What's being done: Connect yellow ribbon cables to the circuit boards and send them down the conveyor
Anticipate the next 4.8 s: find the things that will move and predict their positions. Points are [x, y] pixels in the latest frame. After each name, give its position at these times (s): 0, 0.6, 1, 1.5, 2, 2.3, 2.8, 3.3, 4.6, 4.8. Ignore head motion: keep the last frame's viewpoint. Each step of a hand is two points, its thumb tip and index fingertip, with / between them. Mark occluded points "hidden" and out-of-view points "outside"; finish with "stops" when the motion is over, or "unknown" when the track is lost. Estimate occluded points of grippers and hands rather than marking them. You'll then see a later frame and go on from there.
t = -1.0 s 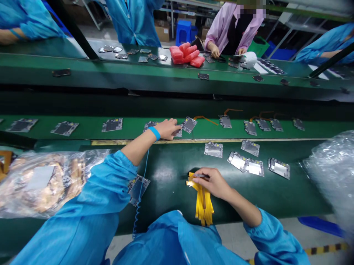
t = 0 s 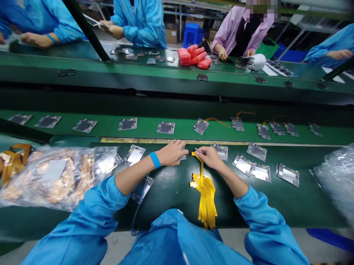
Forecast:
gray circuit board: [182, 154] [181, 152] [180, 153] [179, 150] [179, 150] [179, 152] [173, 124] [185, 126] stops
gray circuit board: [166, 128] [166, 128] [166, 128] [166, 128] [166, 128] [166, 128] [166, 128] [194, 130] [182, 155] [181, 155]
yellow ribbon cable: [201, 166] [194, 163] [193, 163] [193, 163] [194, 163] [195, 161] [179, 113] [197, 114] stops
yellow ribbon cable: hidden hidden hidden hidden hidden hidden hidden hidden [207, 171] [200, 169]
small black pick tool: [200, 152] [192, 151] [190, 151] hidden hidden hidden [204, 155] [202, 175] [204, 155] [197, 154]
left hand: [179, 158]/[186, 154] [177, 158]/[181, 155] [179, 159]/[182, 156] [180, 158]/[185, 156] [180, 158]/[185, 156] [173, 159]/[178, 154] [175, 128]/[172, 120] [187, 135]/[195, 126] [179, 161]/[186, 157] [179, 160]/[182, 158]
right hand: [195, 152]/[197, 157] [189, 153]/[189, 155] [188, 153]/[188, 155] [187, 149]/[188, 154] [187, 152]/[187, 153] [191, 149]/[190, 151] [205, 154]/[204, 158] [199, 179]/[198, 177] [197, 155]/[197, 156] [192, 155]/[195, 160]

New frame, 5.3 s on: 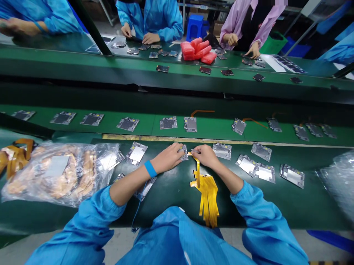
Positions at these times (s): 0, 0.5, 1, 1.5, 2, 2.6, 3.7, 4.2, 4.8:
gray circuit board: [184, 152] [183, 153] [182, 151] [182, 151] [180, 154] [193, 125] stops
gray circuit board: [169, 123] [169, 123] [169, 123] [169, 123] [169, 123] [169, 123] [184, 152] stops
yellow ribbon cable: [198, 166] [198, 166] [196, 166] [198, 169] [197, 160] [207, 112] stops
yellow ribbon cable: hidden hidden hidden hidden hidden hidden [204, 171] [200, 166] [198, 164]
small black pick tool: [196, 151] [194, 151] [194, 150] [197, 147] [201, 144] [210, 162] [208, 157] [200, 151] [195, 149]
left hand: [181, 160]/[182, 157] [181, 159]/[183, 157] [182, 158]/[189, 155] [182, 158]/[189, 156] [177, 158]/[185, 146] [184, 128]/[185, 120] [176, 159]/[183, 147] [180, 157]/[185, 154] [180, 156]/[182, 154]
right hand: [192, 153]/[192, 157] [191, 153]/[193, 157] [190, 152]/[192, 156] [190, 152]/[190, 154] [200, 145]/[199, 147] [205, 163]/[205, 163] [199, 158]/[199, 157] [194, 153]/[195, 156] [192, 151]/[192, 153]

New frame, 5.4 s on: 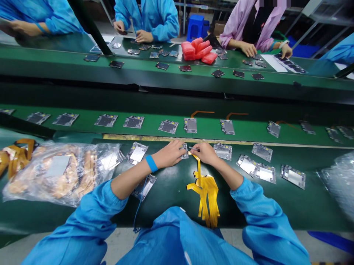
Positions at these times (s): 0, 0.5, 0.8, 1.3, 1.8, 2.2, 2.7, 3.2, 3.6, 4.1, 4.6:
gray circuit board: [184, 151] [183, 150] [183, 149] [184, 150] [181, 140] [178, 114] stops
gray circuit board: [168, 127] [168, 127] [168, 127] [168, 127] [168, 127] [168, 127] [195, 129] [185, 152] [185, 152] stops
yellow ribbon cable: [199, 165] [198, 164] [199, 165] [200, 166] [199, 143] [193, 105] stops
yellow ribbon cable: hidden hidden hidden hidden hidden hidden hidden [202, 178] [205, 170] [199, 163] [198, 164]
small black pick tool: [193, 149] hidden hidden hidden [205, 148] [211, 164] [199, 174] [205, 167] [203, 154] [195, 150] hidden
left hand: [181, 157]/[183, 155] [182, 157]/[189, 154] [184, 156]/[189, 154] [183, 156]/[189, 155] [176, 145]/[178, 139] [182, 128]/[185, 121] [185, 135]/[193, 124] [178, 158]/[185, 149] [180, 156]/[184, 153] stops
right hand: [192, 152]/[192, 154] [191, 151]/[190, 153] [190, 150]/[191, 152] [190, 151]/[190, 152] [205, 147]/[203, 149] [204, 165]/[206, 164] [198, 176]/[199, 176] [199, 168]/[198, 171] [196, 154]/[199, 160] [192, 151]/[192, 153] [191, 151]/[191, 154]

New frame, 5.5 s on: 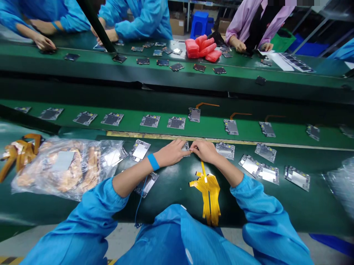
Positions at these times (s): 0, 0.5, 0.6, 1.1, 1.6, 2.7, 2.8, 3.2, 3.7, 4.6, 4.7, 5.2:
gray circuit board: [185, 147] [192, 144] [205, 134] [232, 125] stops
gray circuit board: [176, 123] [176, 123] [176, 123] [189, 124] [194, 141] [190, 151] stops
yellow ribbon cable: [202, 166] [211, 155] [220, 136] [282, 128] stops
small black pick tool: hidden [208, 151] [212, 152] [213, 173] [202, 172] [201, 151] [201, 151] [200, 150] [199, 150] hidden hidden hidden
left hand: [183, 156]/[190, 153] [185, 150]/[189, 143] [197, 140]/[200, 131] [186, 129]/[192, 121] [189, 145]/[194, 138] [186, 156]/[187, 153] [185, 157]/[185, 153] [185, 157]/[185, 154] [185, 157]/[186, 155] [187, 156]/[192, 154] [186, 156]/[192, 154] [182, 157]/[189, 150]
right hand: [191, 149]/[190, 150] [208, 148]/[207, 152] [212, 151]/[210, 155] [211, 174]/[209, 174] [200, 173]/[200, 176] [197, 152]/[197, 154] [197, 151]/[197, 154] [197, 151]/[197, 154] [196, 151]/[197, 154] [195, 148]/[194, 152] [194, 151]/[192, 151] [198, 149]/[197, 151]

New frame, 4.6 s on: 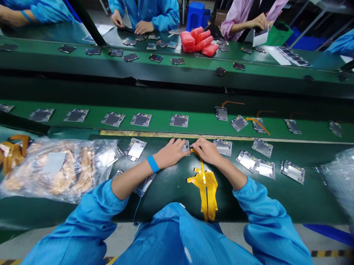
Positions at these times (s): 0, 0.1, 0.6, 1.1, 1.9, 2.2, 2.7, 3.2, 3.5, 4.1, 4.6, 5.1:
gray circuit board: [185, 146] [185, 146] [187, 148] [253, 128] stops
gray circuit board: [179, 121] [179, 121] [179, 121] [183, 131] [189, 149] [188, 151] [188, 151] [188, 150] [188, 150] [187, 150] [186, 148] [187, 150]
yellow ribbon cable: [202, 164] [202, 165] [204, 161] [243, 118] stops
yellow ribbon cable: hidden hidden hidden hidden [204, 187] [210, 173] [208, 166] [203, 163] [203, 163] [202, 163] [203, 165] [205, 163]
small black pick tool: hidden hidden hidden [215, 160] [199, 169] [206, 158] [201, 151] [198, 149] [198, 149] hidden hidden hidden
left hand: [184, 154]/[190, 152] [184, 154]/[189, 152] [180, 154]/[186, 148] [195, 124]/[198, 116] [183, 153]/[189, 144] [183, 158]/[190, 151] [183, 156]/[187, 152] [184, 157]/[184, 153] [184, 157]/[184, 154] [184, 157]/[187, 154] [186, 156]/[191, 154] [180, 157]/[184, 150]
right hand: [193, 145]/[191, 149] [191, 148]/[189, 149] [196, 147]/[195, 149] [211, 160]/[210, 159] [198, 172]/[200, 173] [200, 160]/[202, 164] [197, 152]/[198, 156] [195, 151]/[195, 153] stops

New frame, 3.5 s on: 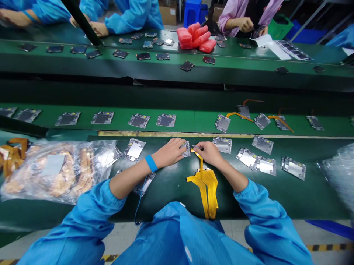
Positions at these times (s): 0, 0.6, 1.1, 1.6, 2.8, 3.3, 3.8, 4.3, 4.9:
gray circuit board: [186, 149] [185, 149] [184, 147] [185, 149] [216, 117] stops
gray circuit board: [166, 120] [166, 120] [166, 120] [166, 120] [192, 133] [183, 151] stops
yellow ribbon cable: [201, 162] [201, 162] [201, 164] [203, 162] [237, 116] stops
yellow ribbon cable: hidden hidden hidden hidden hidden [195, 191] [199, 175] [198, 162] [198, 162]
small black pick tool: [197, 147] hidden hidden hidden [193, 173] [194, 172] [204, 158] [195, 149] [194, 149]
left hand: [183, 156]/[183, 152] [184, 156]/[187, 153] [185, 154]/[190, 152] [179, 156]/[184, 149] [186, 136]/[192, 128] [180, 156]/[186, 148] [179, 156]/[184, 152] [179, 156]/[181, 152] [179, 157]/[181, 153]
right hand: [194, 149]/[195, 152] [193, 149]/[192, 151] [191, 147]/[190, 150] [193, 148]/[193, 150] [194, 182]/[193, 175] [193, 173]/[191, 176] [197, 159]/[199, 164] [192, 150]/[191, 151] [191, 151]/[190, 152]

